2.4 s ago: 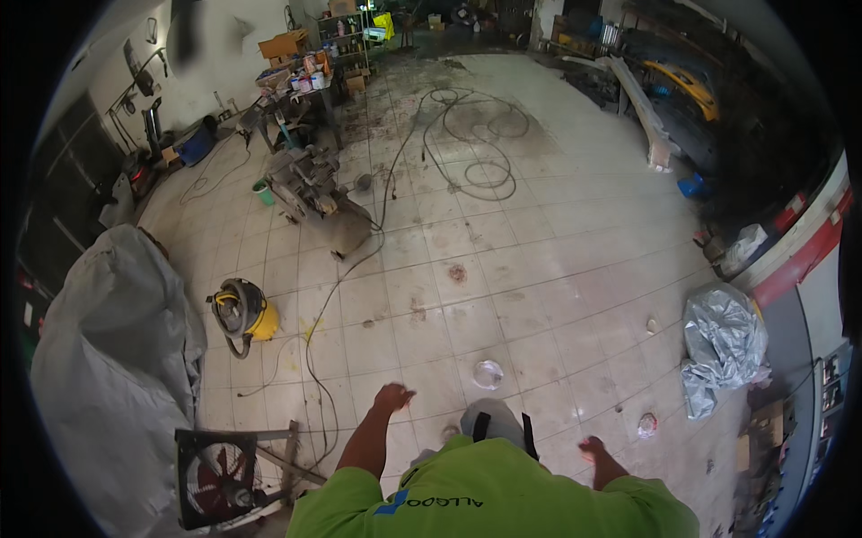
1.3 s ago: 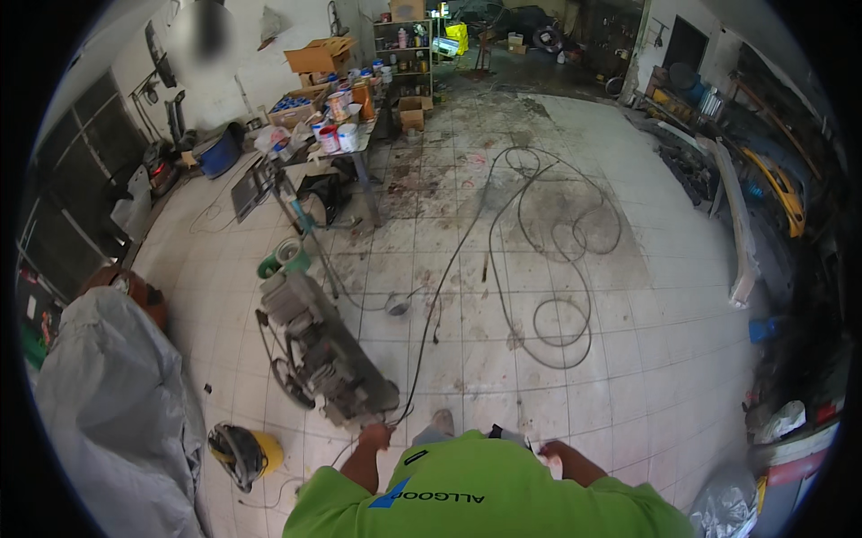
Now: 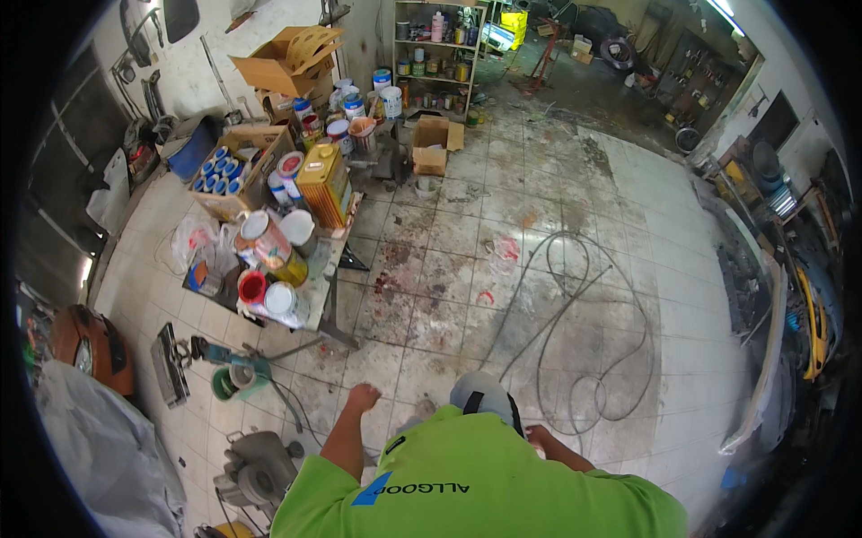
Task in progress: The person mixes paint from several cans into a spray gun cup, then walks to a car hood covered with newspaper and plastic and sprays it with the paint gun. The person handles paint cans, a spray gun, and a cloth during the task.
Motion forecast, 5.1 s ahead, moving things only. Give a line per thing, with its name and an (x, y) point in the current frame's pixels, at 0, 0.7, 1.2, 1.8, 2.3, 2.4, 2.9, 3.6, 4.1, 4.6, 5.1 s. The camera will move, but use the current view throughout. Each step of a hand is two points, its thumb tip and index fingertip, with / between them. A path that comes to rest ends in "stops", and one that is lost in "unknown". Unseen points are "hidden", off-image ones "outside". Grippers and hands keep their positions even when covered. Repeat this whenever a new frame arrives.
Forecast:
metal spray gun with cup: hidden (340, 163) (337, 167) (416, 132) (507, 85) (520, 80) (547, 69) (563, 47) (548, 41) (518, 36) (484, 42)
round gray spray cup lid: hidden (324, 147) (325, 149) (410, 108) (516, 45) (529, 43) (553, 39) (538, 29) (519, 31) (499, 24) (511, 48)
left hand: (380, 393)/(373, 395) (402, 240)/(398, 245) (385, 132)/(382, 133) (405, 99)/(403, 95) (508, 72)/(511, 61) (523, 71)/(526, 60) (552, 64)/(553, 57) (527, 26)/(534, 32) (506, 35)/(516, 38) (487, 29)/(494, 32) (502, 53)/(507, 60)
right hand: (519, 440)/(516, 437) (384, 182)/(385, 180) (353, 185)/(348, 175) (431, 154)/(425, 151) (507, 105)/(505, 102) (520, 100)/(519, 97) (544, 84)/(545, 83) (561, 60)/(562, 57) (551, 53)/(550, 53) (522, 46)/(521, 47) (484, 46)/(485, 49)

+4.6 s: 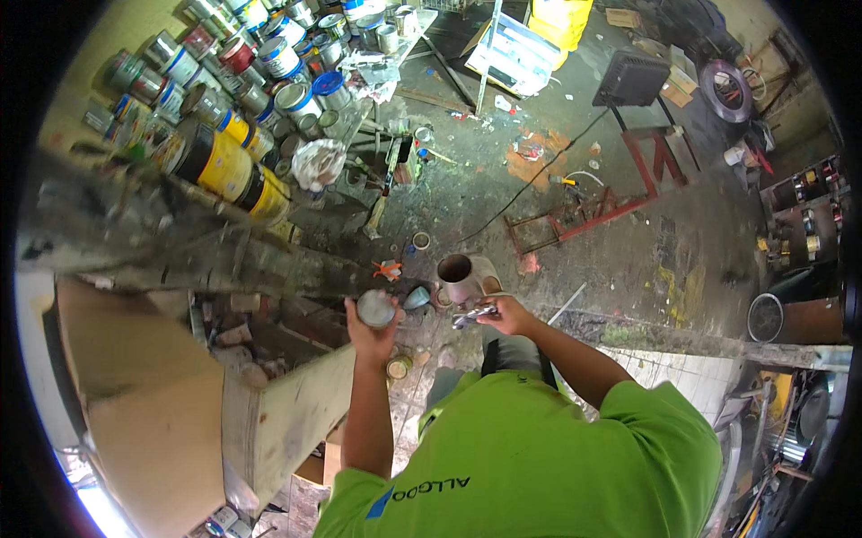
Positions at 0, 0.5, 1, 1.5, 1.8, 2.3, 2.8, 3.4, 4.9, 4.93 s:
metal spray gun with cup: (467, 297) (414, 168) (400, 124) (436, 129) (451, 183) (415, 382) outside outside outside outside
round gray spray cup lid: (376, 308) (406, 417) (424, 375) (472, 460) (542, 509) (540, 531) outside outside outside outside
left hand: (345, 299)/(376, 291) (376, 424)/(397, 416) (395, 392)/(418, 380) (449, 466)/(461, 455) (524, 521)/(531, 505) outside/(535, 526) outside outside outside outside
right hand: (479, 323)/(479, 311) (416, 183)/(425, 181) (410, 137)/(409, 144) (453, 126)/(434, 133) (468, 159)/(462, 171) (408, 356)/(417, 362) outside (313, 511)/(330, 521) outside outside

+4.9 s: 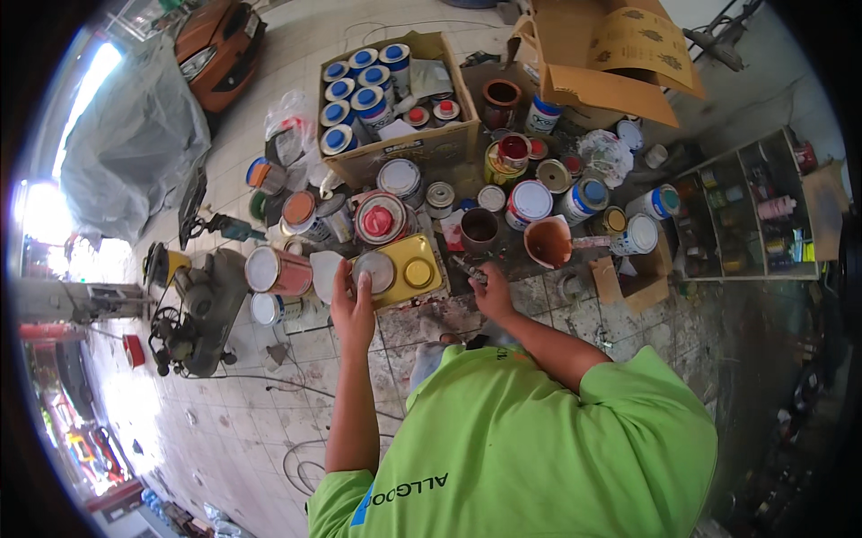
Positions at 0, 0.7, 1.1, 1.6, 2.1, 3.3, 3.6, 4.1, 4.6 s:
metal spray gun with cup: (474, 252) (475, 229) (495, 248) (478, 225) stops
round gray spray cup lid: (373, 272) (370, 269) (510, 208) (530, 193) stops
tall blue and white can: (543, 116) (543, 116) (543, 116) (543, 116) (543, 116) (543, 116) (543, 116) (538, 97) (573, 14)
blue screw cap: (548, 104) (548, 104) (548, 104) (548, 104) (548, 104) (548, 104) (548, 104) (537, 92) outside
open cardboard box holding sandpaper: (610, 56) (610, 56) (610, 56) (610, 56) (618, 63) (648, 53) (642, 49) (644, 59) (644, 59)
left hand: (361, 270)/(346, 257) (390, 286)/(340, 249) (512, 231)/(497, 178) (525, 223)/(514, 185) (463, 342)/(456, 337) (443, 381)/(442, 375) (447, 378)/(444, 371) (444, 391)/(440, 389) (428, 379)/(423, 375)
right hand: (473, 280)/(479, 269) (473, 261)/(478, 247) (477, 282)/(486, 249) (591, 290)/(595, 299) (552, 124)/(568, 112) (600, 135)/(602, 128) (585, 126)/(586, 117) (518, 101)/(545, 77) (589, 4)/outside

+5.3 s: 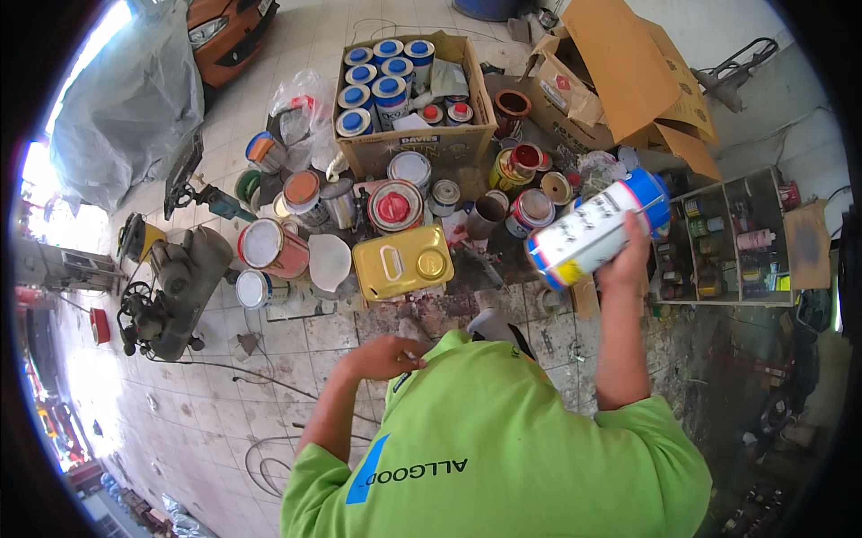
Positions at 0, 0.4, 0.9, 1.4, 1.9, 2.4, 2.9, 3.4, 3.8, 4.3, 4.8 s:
metal spray gun with cup: (480, 237) (480, 237) (480, 237) (480, 237) (475, 237) (466, 258) (479, 279) stops
tall blue and white can: (597, 230) (526, 300) (521, 286) (512, 279) (563, 285) (571, 297) (556, 306) (557, 318) stops
blue screw cap: (657, 213) (509, 296) (409, 220) (367, 277) (376, 275) stops
left hand: (423, 365)/(424, 353) (505, 324)/(534, 283) (423, 230)/(413, 215) (359, 268)/(347, 260) (483, 258)/(473, 273) (467, 285)/(464, 282) (468, 306)/(460, 301) (469, 310)/(453, 302) (468, 312)/(455, 305) (466, 315)/(456, 310) (468, 314)/(460, 317)
right hand: (597, 229)/(608, 200) (504, 339)/(503, 255) (501, 321)/(514, 252) (496, 313)/(509, 250) (545, 319)/(562, 255) (560, 329)/(573, 264) (542, 327)/(541, 263) (536, 331)/(534, 263) stops

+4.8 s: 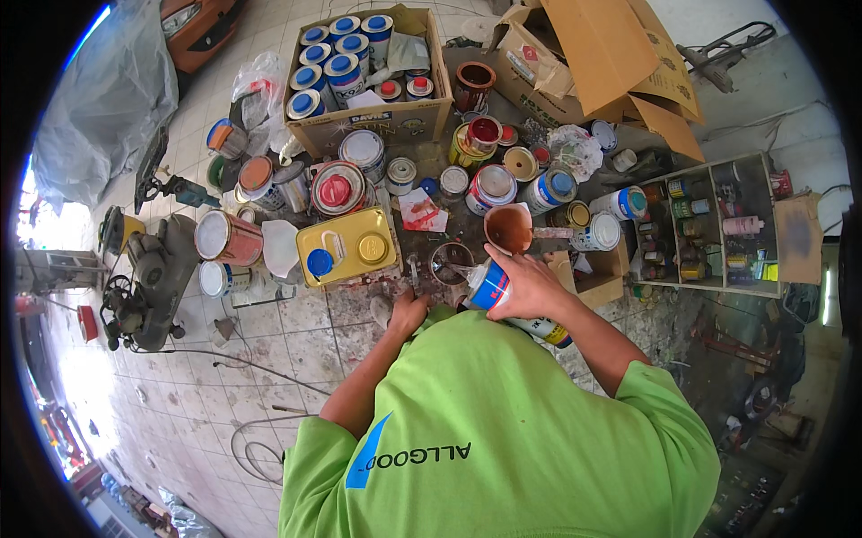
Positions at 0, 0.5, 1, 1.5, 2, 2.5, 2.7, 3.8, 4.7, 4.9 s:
metal spray gun with cup: (435, 266) (435, 267) (438, 266) (436, 268) (421, 285) (402, 325) (404, 308) (415, 292) (427, 298) (429, 298)
tall blue and white can: (515, 301) (514, 301) (515, 299) (515, 297) (489, 282) (448, 228) (456, 210) stops
red screw cap: (508, 133) (508, 133) (508, 133) (508, 133) (508, 133) (508, 133) (508, 133) (501, 134) (506, 121) (525, 126)
left hand: (427, 297)/(421, 299) (426, 295)/(418, 295) (428, 297)/(420, 295) (430, 297)/(419, 290) (415, 315)/(415, 311) (392, 346)/(395, 341) (396, 331)/(400, 327) (416, 318)/(418, 313) (423, 329)/(424, 323) (424, 329)/(424, 324)
right hand: (495, 316)/(490, 243) (494, 315)/(490, 242) (494, 313)/(491, 241) (493, 312)/(490, 241) (487, 308)/(481, 256) (434, 251)/(451, 206) (440, 235)/(462, 191) (501, 143)/(495, 136) (508, 152)/(487, 129) (505, 146)/(499, 117)

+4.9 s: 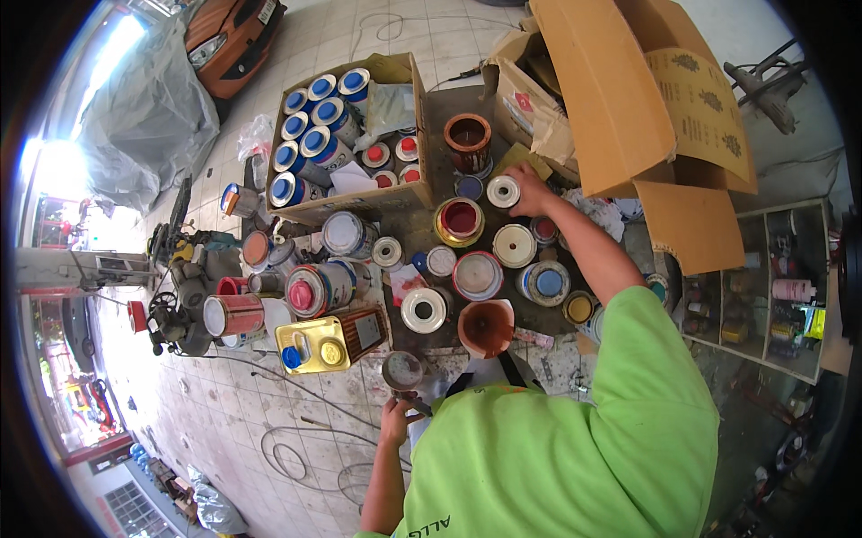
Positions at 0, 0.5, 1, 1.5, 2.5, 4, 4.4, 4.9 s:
metal spray gun with cup: (404, 383) (381, 370) (363, 363) (374, 366) (393, 373) (338, 410) stops
small white and blue can: (504, 192) (556, 297) (648, 429) (623, 418) (383, 404) outside outside (267, 526)
red screw cap: (518, 198) (571, 323) (610, 373) (638, 414) (418, 387) (313, 528) (309, 529) (324, 507)
left hand: (408, 402)/(412, 394) (385, 387)/(392, 382) (369, 390)/(375, 384) (375, 391)/(380, 385) (371, 399)/(375, 392) (317, 428)/(330, 427) (308, 431)/(321, 431) (314, 432)/(328, 431)
right hand: (508, 212)/(501, 177) (518, 342)/(545, 240) (559, 435)/(654, 377) (561, 403)/(641, 371) (443, 388)/(390, 380) (335, 476)/(295, 496) (325, 481)/(290, 497) (362, 452)/(295, 479)

